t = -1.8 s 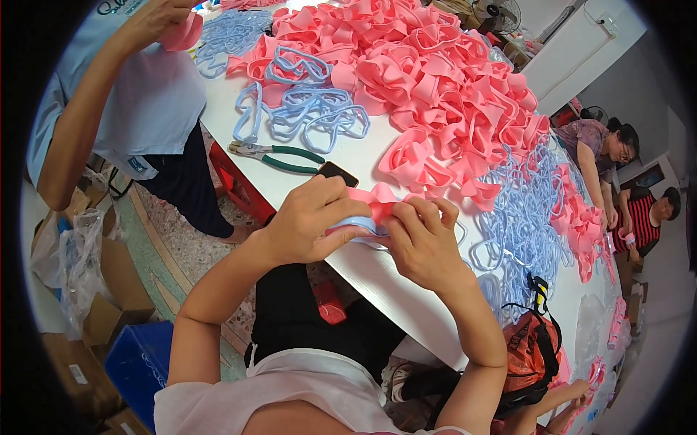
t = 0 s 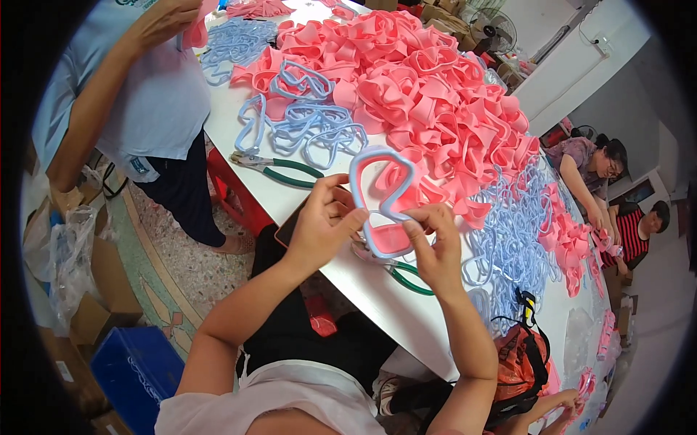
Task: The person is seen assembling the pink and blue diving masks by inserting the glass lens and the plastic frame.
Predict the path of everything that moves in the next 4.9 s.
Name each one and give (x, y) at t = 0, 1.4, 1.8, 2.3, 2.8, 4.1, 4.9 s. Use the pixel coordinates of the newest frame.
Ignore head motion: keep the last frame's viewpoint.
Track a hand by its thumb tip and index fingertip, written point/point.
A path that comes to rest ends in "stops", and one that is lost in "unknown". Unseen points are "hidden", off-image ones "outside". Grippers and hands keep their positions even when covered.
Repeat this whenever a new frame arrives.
pink diving mask with blue frame: (383, 202) (376, 183) (373, 184) (379, 182) (383, 175) (385, 193) (328, 155)
green-handled pliers: (394, 268) (394, 268) (394, 268) (394, 268) (394, 268) (387, 260) (412, 235)
left hand: (358, 203)/(343, 172) (381, 214)/(378, 195) (376, 213)/(373, 203) (360, 228)/(354, 207) (343, 151)/(340, 140) (346, 204)/(340, 186) (301, 172)/(293, 151)
right hand: (405, 223)/(405, 217) (417, 213)/(422, 194) (405, 221)/(415, 200) (419, 222)/(424, 200) (415, 188)/(416, 178) (417, 295)/(425, 268) (429, 287)/(405, 243)

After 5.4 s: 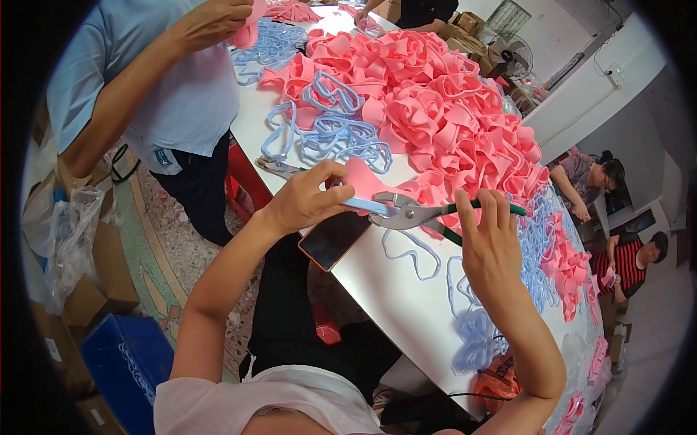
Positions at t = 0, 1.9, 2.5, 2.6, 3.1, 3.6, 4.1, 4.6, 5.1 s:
pink diving mask with blue frame: (365, 190) (388, 214) (390, 217) (388, 213) (383, 202) (415, 243) (421, 252) (420, 261) (429, 274)
green-handled pliers: (436, 215) (465, 234) (470, 237) (468, 232) (418, 290) (428, 295) stops
left hand: (344, 208)/(351, 190) (366, 231)/(371, 218) (374, 239)/(378, 222) (375, 234)/(378, 216) (352, 216)/(339, 204) (377, 254)/(368, 239) (393, 250)/(375, 249) (405, 279)/(387, 266) (405, 287)/(384, 268)
right hand: (469, 228)/(463, 193) (493, 225)/(497, 207) (498, 221)/(504, 221) (496, 217)/(502, 218) (432, 305)/(448, 292) (455, 247)/(464, 231) (477, 240)/(470, 253) (478, 242)/(461, 258) (495, 283)/(475, 281)

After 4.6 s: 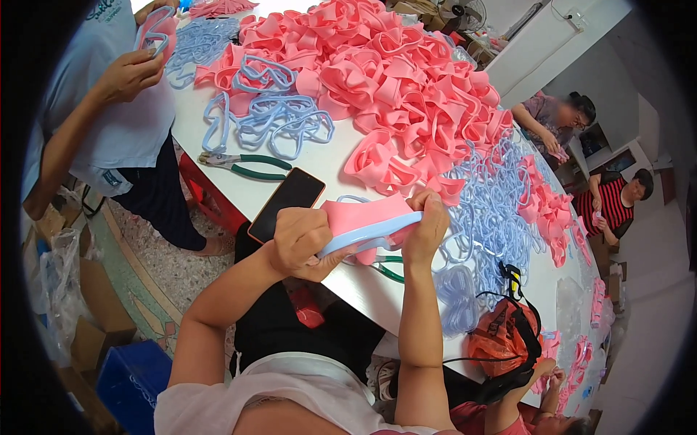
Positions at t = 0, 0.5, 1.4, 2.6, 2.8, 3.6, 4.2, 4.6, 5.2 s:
pink diving mask with blue frame: (368, 226) (377, 239) (313, 195) (332, 187) (363, 220) (424, 234) (539, 293) (541, 275) (541, 275)
green-handled pliers: (383, 265) (383, 265) (394, 252) (391, 265) (386, 261) (382, 256) stops
light blue plastic mask frame: hidden hidden hidden hidden hidden hidden (292, 124) (293, 120) (351, 173)
left hand: (353, 248)/(328, 238) (355, 256)/(327, 240) (301, 220)/(281, 205) (296, 195)/(279, 189) (321, 218)/(303, 208) (390, 231)/(382, 197) (290, 133)/(283, 127) (289, 117)/(285, 111) (305, 172)/(318, 165)
right hand: (433, 195)/(418, 216) (455, 238)/(435, 239) (423, 250)/(423, 242) (404, 274)/(417, 268) (393, 277)/(410, 264) (464, 252)/(464, 238) (545, 279)/(553, 276) (420, 160)/(416, 145) (408, 140)/(413, 149)

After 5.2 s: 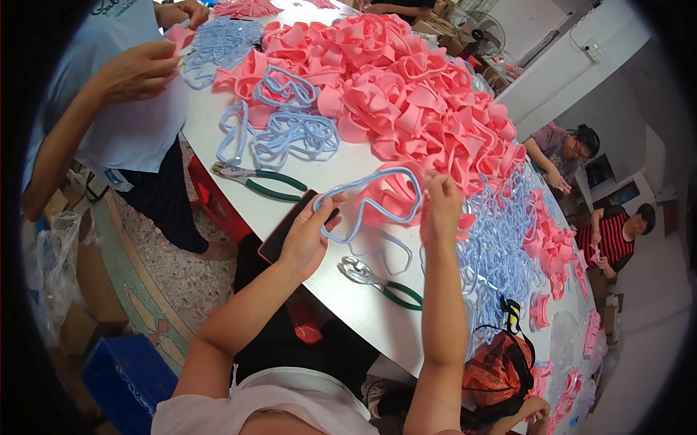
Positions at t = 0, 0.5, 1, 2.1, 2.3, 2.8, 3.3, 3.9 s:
light blue plastic mask frame: (368, 202) (391, 242) (396, 251) (388, 258) (392, 256) (405, 239) (400, 246) (396, 257)
pink silicone mask skirt: (405, 196) (391, 254) (395, 260) (385, 262) (390, 260) (393, 258) (390, 263) (391, 266)
left hand: (322, 197)/(335, 191) (366, 233)/(371, 225) (366, 238)/(362, 222) (368, 214)/(362, 212) (369, 214)/(365, 214) (382, 243)/(377, 230) (354, 229)/(367, 231) (356, 220)/(357, 231)
right hand: (427, 174)/(431, 184) (420, 233)/(428, 227) (426, 248)/(439, 231) (401, 280)/(403, 259) (414, 263)/(421, 251) (434, 249)/(438, 239) (433, 260)/(432, 240) (430, 272)/(428, 257)

